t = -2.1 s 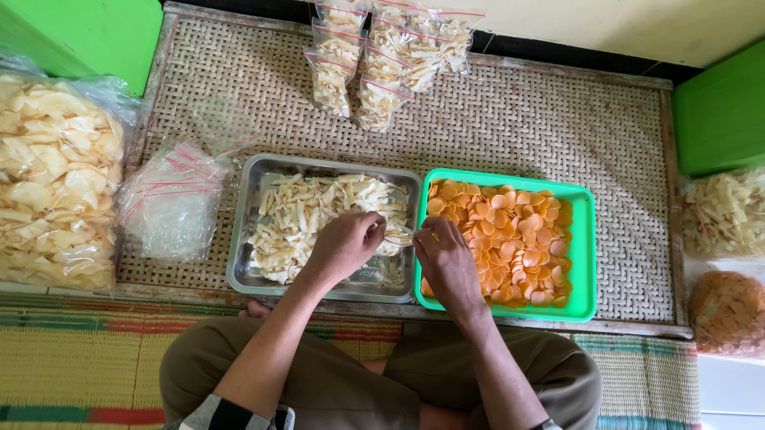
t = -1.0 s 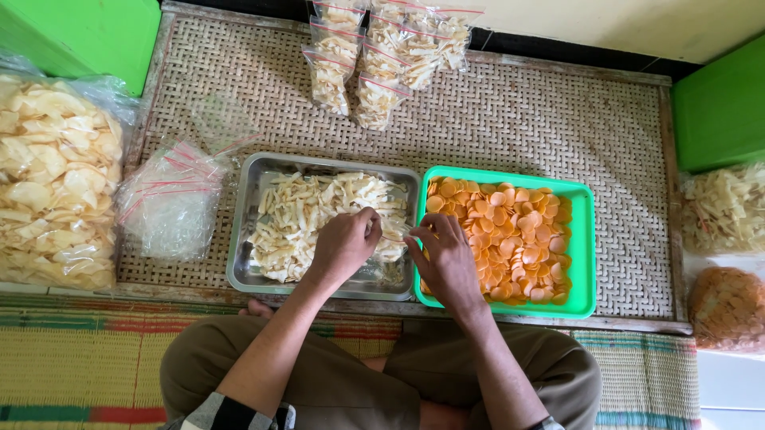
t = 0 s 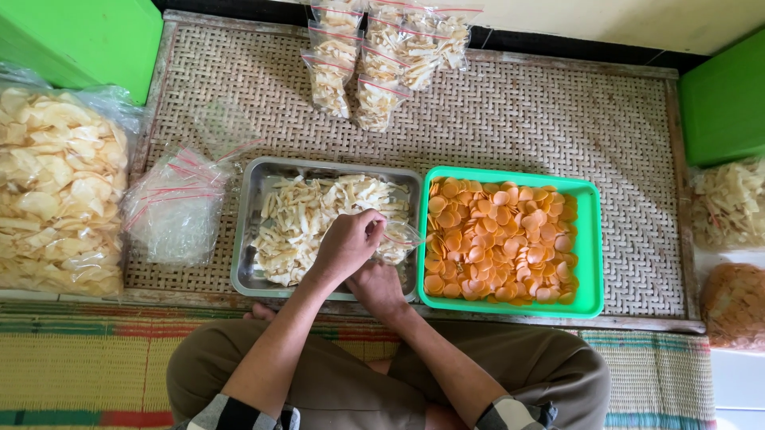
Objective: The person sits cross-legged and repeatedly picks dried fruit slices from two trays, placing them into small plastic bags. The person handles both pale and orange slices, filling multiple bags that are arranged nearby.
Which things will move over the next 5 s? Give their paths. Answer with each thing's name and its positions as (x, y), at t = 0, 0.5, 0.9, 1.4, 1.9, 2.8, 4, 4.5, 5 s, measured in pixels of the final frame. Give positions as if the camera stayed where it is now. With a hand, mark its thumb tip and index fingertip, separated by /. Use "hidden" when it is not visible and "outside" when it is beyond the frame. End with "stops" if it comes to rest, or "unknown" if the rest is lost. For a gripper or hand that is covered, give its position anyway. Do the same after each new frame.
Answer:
left hand: (385, 228)/(385, 228) (386, 229)/(387, 231) (389, 235)/(391, 236) (396, 236)/(396, 239) (389, 231)/(392, 233) stops
right hand: (347, 276)/(358, 282) (397, 275)/(394, 270) (412, 244)/(413, 243) (401, 241)/(401, 240) (419, 248)/(415, 248) (377, 277)/(369, 274) (413, 241)/(418, 246) (422, 250)/(419, 247) (422, 248)/(420, 246)

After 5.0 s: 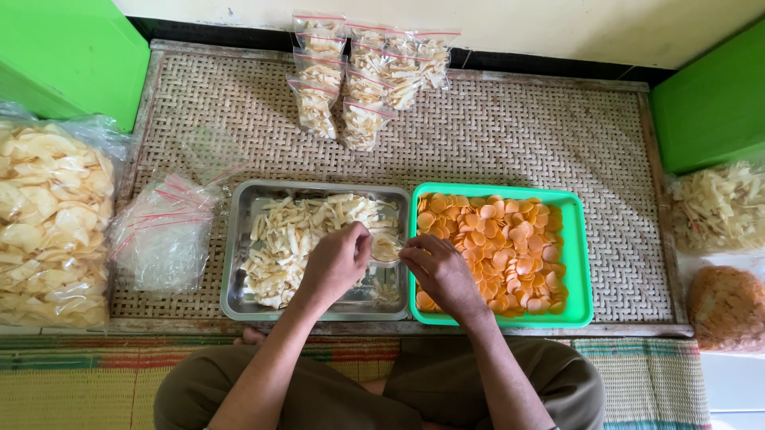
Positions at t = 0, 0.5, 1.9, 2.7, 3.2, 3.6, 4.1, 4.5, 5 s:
small clear zip bag of pale strips: (384, 247) (382, 237) (374, 234) (384, 244) (381, 244) stops
left hand: (366, 243)/(369, 247) (364, 233)/(365, 229) (349, 230)/(348, 236) (376, 239)/(378, 239) (362, 233)/(363, 236) (362, 231)/(362, 233) (361, 229)/(362, 232) (364, 233)/(363, 235) (369, 236)/(369, 238)
right hand: (403, 258)/(401, 257) (404, 253)/(416, 242) (377, 268)/(382, 267) (396, 248)/(395, 243) (403, 252)/(398, 251) (365, 275)/(363, 269) (354, 274)/(360, 281) (363, 281)/(365, 275) (386, 242)/(388, 241)

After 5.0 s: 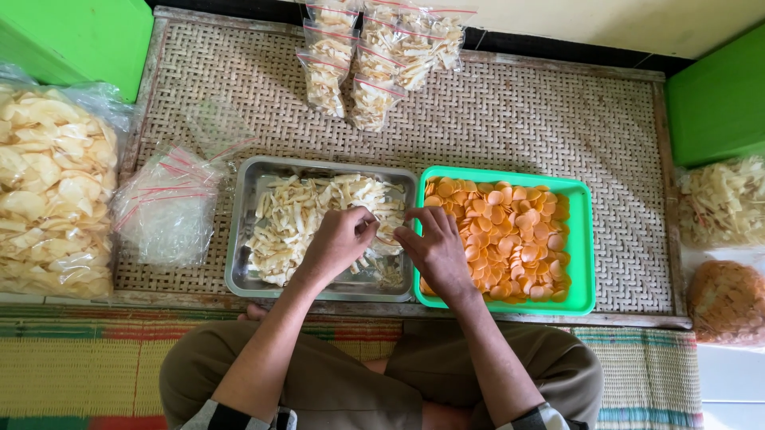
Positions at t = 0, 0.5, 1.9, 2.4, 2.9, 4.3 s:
right hand: (396, 234)/(397, 233) (412, 234)/(409, 231) (394, 272)/(395, 267) (396, 238)/(400, 239) (399, 279)/(398, 269) (384, 268)/(383, 263)

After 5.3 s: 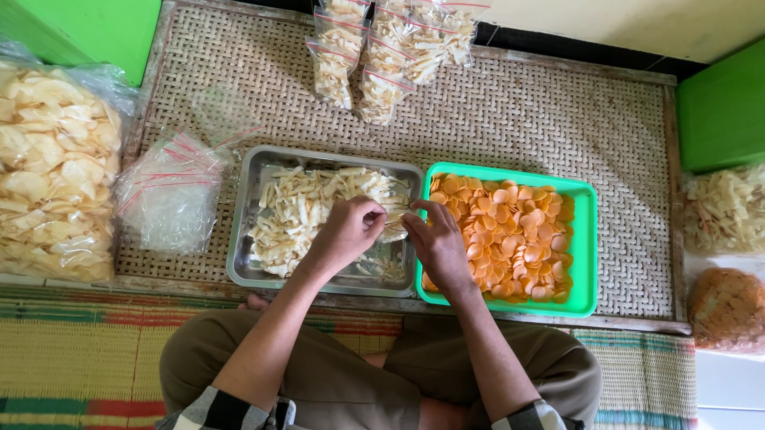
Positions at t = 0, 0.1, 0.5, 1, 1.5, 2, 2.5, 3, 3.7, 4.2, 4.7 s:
small clear zip bag of pale strips: (394, 223) (395, 223) (397, 228) (398, 228) (396, 218) (390, 242) (379, 238) (383, 227) stops
pale dried strip: hidden hidden hidden hidden hidden hidden hidden (411, 198) (389, 217) hidden hidden
left hand: (385, 218)/(384, 219) (385, 219)/(385, 221) (386, 217)/(386, 220) (386, 220)/(385, 218) (383, 211)/(383, 210) (377, 231)/(380, 235) (365, 228)/(365, 233) (364, 217)/(364, 220) (378, 222)/(379, 222) (363, 229)/(364, 229) (368, 227)/(366, 229)
right hand: (404, 221)/(404, 219) (407, 224)/(407, 222) (408, 233)/(407, 229) (409, 245)/(403, 234) (412, 235)/(408, 235) (417, 227)/(417, 215) (401, 212)/(402, 204) (418, 208)/(417, 206) (390, 232)/(388, 229) (419, 220)/(415, 208) (402, 215)/(403, 212)

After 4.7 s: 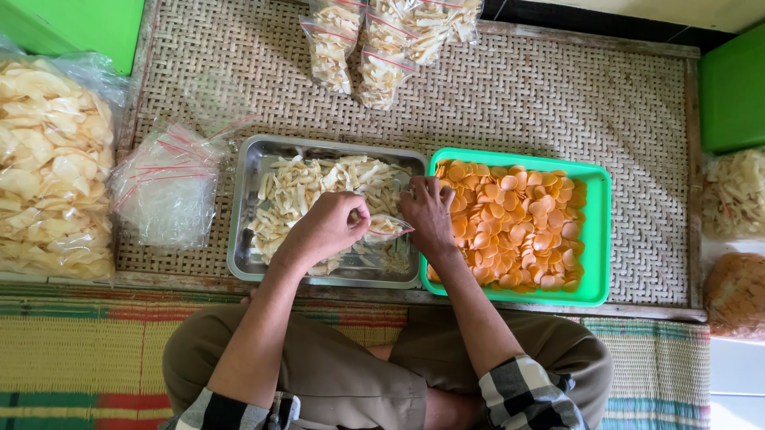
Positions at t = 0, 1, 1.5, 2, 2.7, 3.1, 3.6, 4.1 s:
right hand: (404, 207)/(405, 204) (389, 226)/(391, 225) (415, 214)/(412, 198) (392, 214)/(399, 200) (405, 205)/(406, 204) (412, 219)/(412, 213) (390, 232)/(390, 230) (390, 251)/(383, 243)

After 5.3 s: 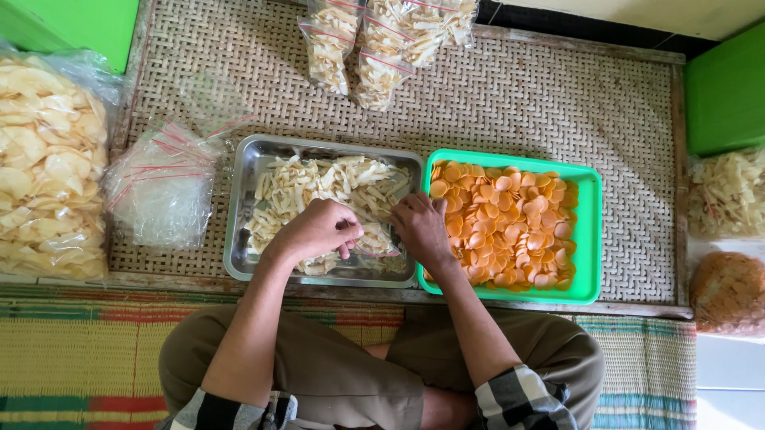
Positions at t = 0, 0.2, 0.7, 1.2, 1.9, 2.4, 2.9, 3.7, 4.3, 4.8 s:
right hand: (389, 219)/(394, 216) (392, 214)/(395, 214) (402, 223)/(402, 218) (370, 242)/(375, 242) (407, 222)/(409, 208) (397, 218)/(400, 203) (393, 218)/(396, 216) (381, 227)/(374, 225) (404, 234)/(401, 224) (403, 225)/(403, 227)

